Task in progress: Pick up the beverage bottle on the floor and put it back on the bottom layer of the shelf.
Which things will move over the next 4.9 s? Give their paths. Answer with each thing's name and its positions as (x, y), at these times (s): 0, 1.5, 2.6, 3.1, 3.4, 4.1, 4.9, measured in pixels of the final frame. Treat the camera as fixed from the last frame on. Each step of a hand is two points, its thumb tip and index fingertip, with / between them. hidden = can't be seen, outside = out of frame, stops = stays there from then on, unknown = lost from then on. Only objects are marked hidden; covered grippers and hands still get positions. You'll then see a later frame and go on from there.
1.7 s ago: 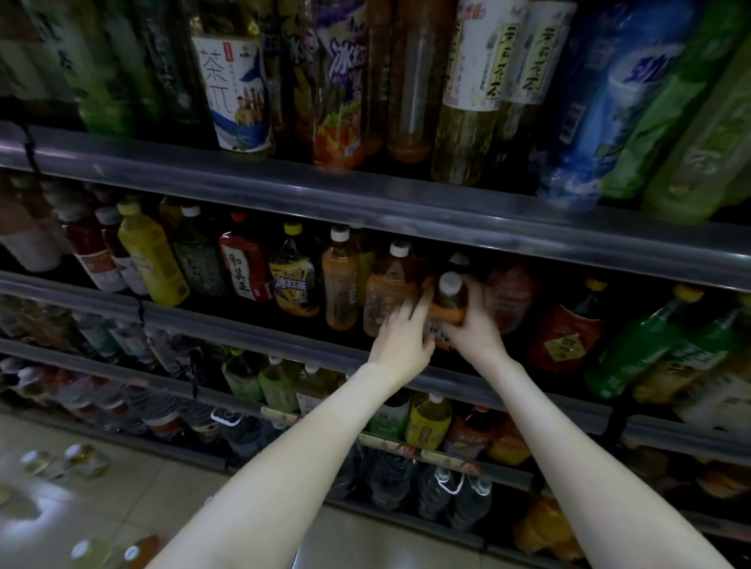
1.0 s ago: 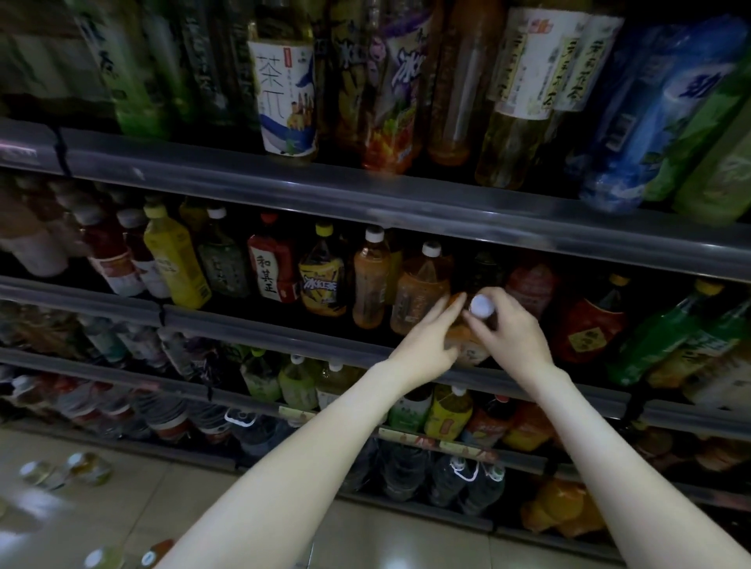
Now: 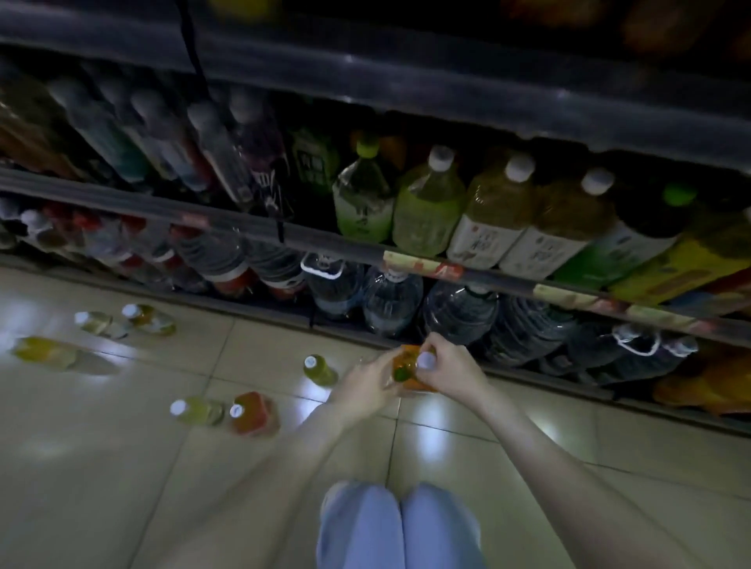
large light-green tea bottle with white cap: (427, 205) (427, 205) (455, 289) (514, 362) (532, 377) outside outside
left hand: (402, 381)/(406, 341) (451, 176)/(430, 121) (477, 295)/(473, 279) (544, 350)/(553, 333) (530, 385)/(553, 353) outside unknown
right hand: (419, 368)/(423, 359) (487, 171)/(546, 130) (439, 320)/(459, 254) (508, 371)/(534, 334) (537, 383)/(557, 343) unknown

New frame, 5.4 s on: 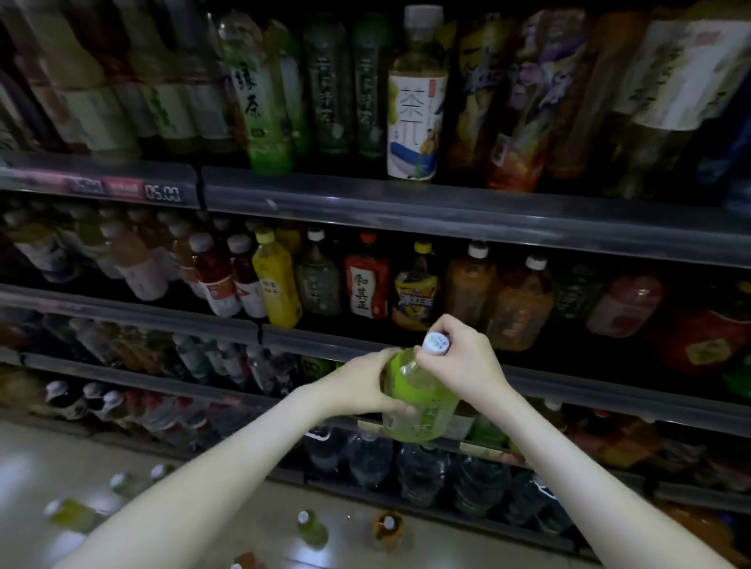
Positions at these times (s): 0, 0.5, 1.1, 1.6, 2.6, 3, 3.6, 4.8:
large light-green tea bottle with white cap: (420, 393) (343, 357) (392, 354) (396, 351) (367, 293) (361, 292) (359, 283) (369, 284)
large red herbal tea bottle with red cap: (366, 279) (366, 279) (374, 268) (364, 297) (274, 300) (263, 311) (256, 324) (396, 538)
left hand: (419, 408)/(409, 350) (266, 297)/(275, 268) (380, 297)/(387, 255) (367, 335)/(344, 301) (264, 263)/(256, 260) (265, 277)/(258, 275) (256, 287)/(246, 286) outside/(397, 483)
right hand: (417, 351)/(431, 349) (336, 321)/(352, 323) (385, 311)/(403, 317) (395, 309)/(412, 317) (385, 261)/(395, 265) (357, 257)/(376, 249) (345, 286)/(356, 243) (395, 534)/(413, 482)

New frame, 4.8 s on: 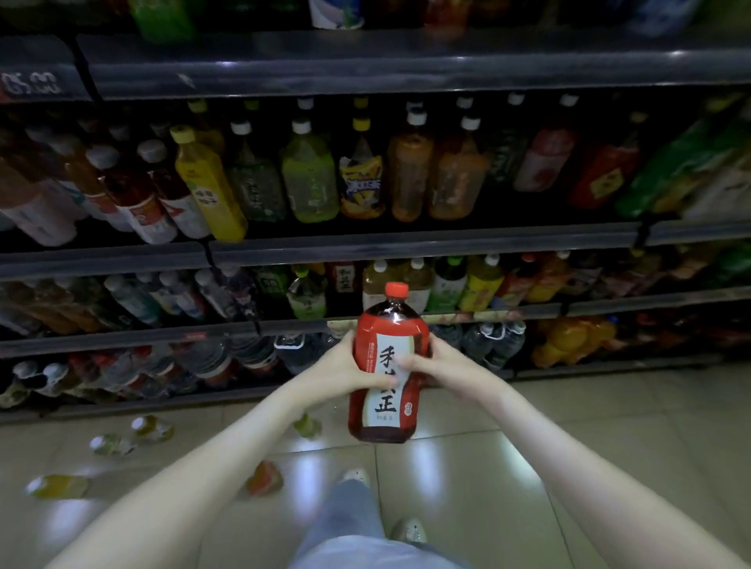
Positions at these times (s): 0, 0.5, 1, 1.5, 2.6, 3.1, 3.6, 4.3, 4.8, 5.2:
large red herbal tea bottle with red cap: (387, 370) (434, 360) (476, 363) (437, 414) (421, 414) stops
left hand: (400, 389)/(378, 337) (440, 389)/(431, 330) (439, 372)/(424, 340) (408, 416)/(399, 398) (402, 401)/(399, 388) (424, 334)/(418, 314) (452, 255)/(448, 222) (621, 192)/(626, 157) (543, 188)/(539, 154) (475, 193)/(473, 153)
right hand: (388, 360)/(392, 331) (451, 313)/(474, 323) (477, 359)/(485, 351) (444, 411)/(446, 403) (414, 393)/(411, 378) (436, 322)/(434, 308) (482, 243)/(495, 217) (663, 163)/(716, 136) (589, 179)/(620, 144) (491, 177)/(502, 131)

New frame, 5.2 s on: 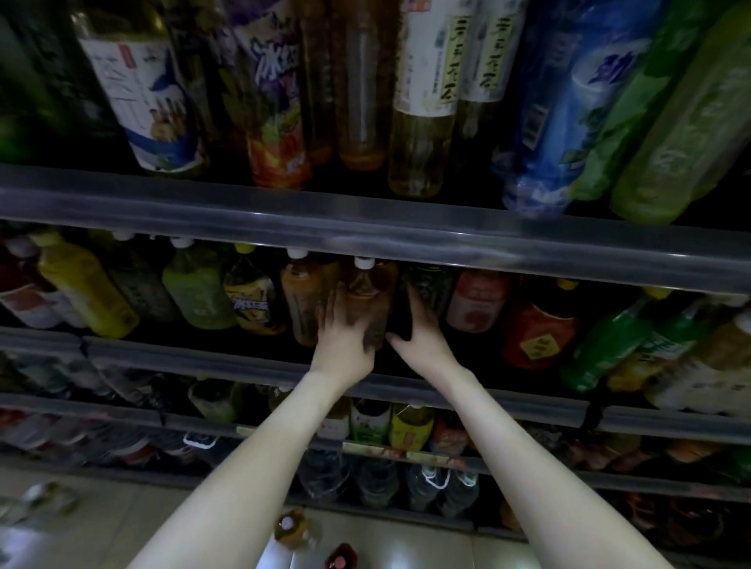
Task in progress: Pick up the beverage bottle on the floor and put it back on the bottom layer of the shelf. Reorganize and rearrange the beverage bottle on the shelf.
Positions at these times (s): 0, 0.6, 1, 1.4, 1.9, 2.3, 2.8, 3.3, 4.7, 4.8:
slim amber tea bottle with white cap: (304, 298) (304, 298) (301, 296) (286, 322) (268, 232) (361, 66) (358, 73) (361, 66) hidden hidden
iced tea bottle with purple cap: (270, 82) (270, 82) (270, 82) (270, 82) (270, 82) (270, 82) (273, 47) (277, 47) outside outside
left hand: (369, 338)/(374, 292) (309, 320)/(300, 274) (278, 334)/(286, 282) (258, 335)/(262, 276) (247, 284)/(251, 218) (200, 74)/(199, 24) (288, 107)/(255, 70) (291, 133)/(254, 64) outside outside
right hand: (381, 327)/(404, 276) (359, 315)/(382, 273) (289, 286)/(317, 257) (253, 335)/(285, 289) (197, 264)/(246, 181) (258, 85)/(360, 40) (308, 130)/(375, 72) (325, 132)/(391, 61) outside outside

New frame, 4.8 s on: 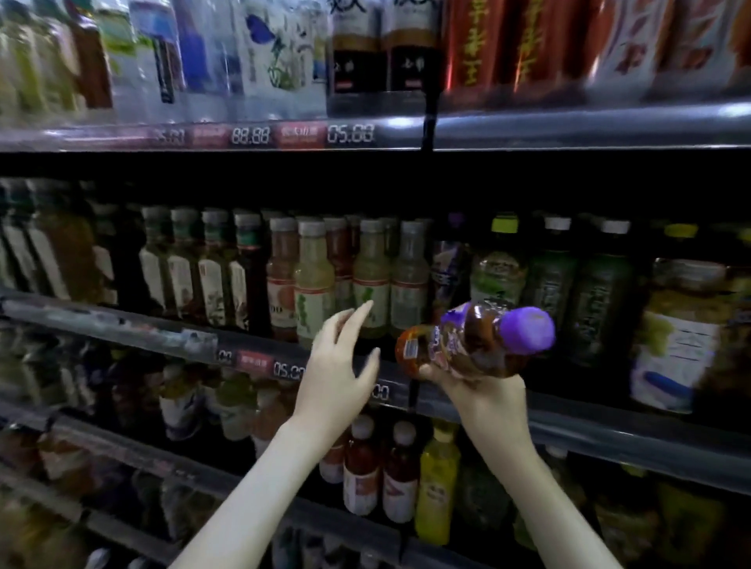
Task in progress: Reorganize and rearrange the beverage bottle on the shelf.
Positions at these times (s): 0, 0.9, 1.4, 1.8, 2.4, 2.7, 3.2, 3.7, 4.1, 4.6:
iced tea bottle with purple cap: (472, 340) (448, 291) (444, 291) (442, 298) stops
pale lime C100 drink bottle: (313, 285) (313, 285) (313, 285) (313, 285) (313, 285) (311, 285) (371, 292) (367, 293) (347, 293) (347, 293)
left hand: (378, 347)/(372, 296) (465, 333)/(426, 296) (444, 349)/(419, 310) (369, 380)/(360, 342) (279, 367)/(266, 324) (247, 339)/(241, 298) (264, 310)/(263, 269) (273, 309)/(264, 267) (231, 301)/(219, 257) (214, 286)/(170, 248)
right hand: (425, 375)/(438, 358) (475, 336)/(499, 314) (466, 350)/(516, 313) (411, 377)/(444, 328) (318, 366)/(348, 326) (278, 312)/(333, 287) (335, 320)/(377, 311) (335, 322)/(383, 294) (262, 312)/(269, 262) (242, 301)/(285, 259)

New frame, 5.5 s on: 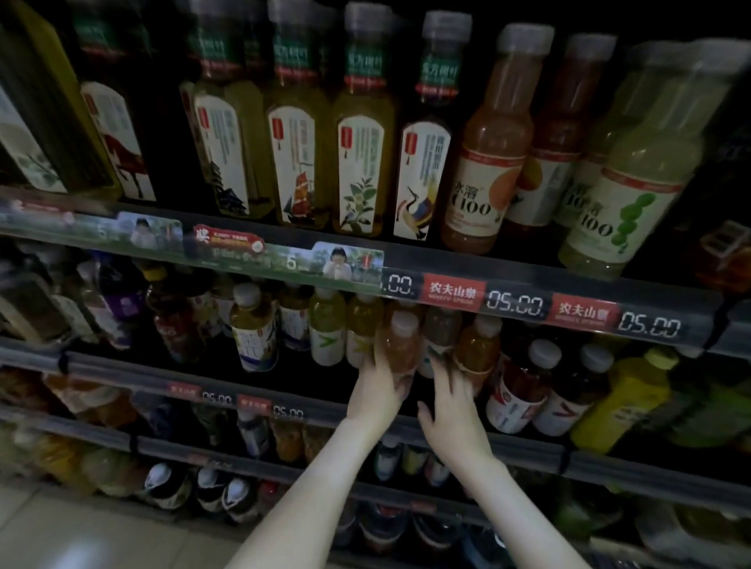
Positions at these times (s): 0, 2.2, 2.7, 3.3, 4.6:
left hand: (405, 372)/(382, 332) outside outside outside outside
right hand: (421, 399)/(430, 346) outside outside outside outside

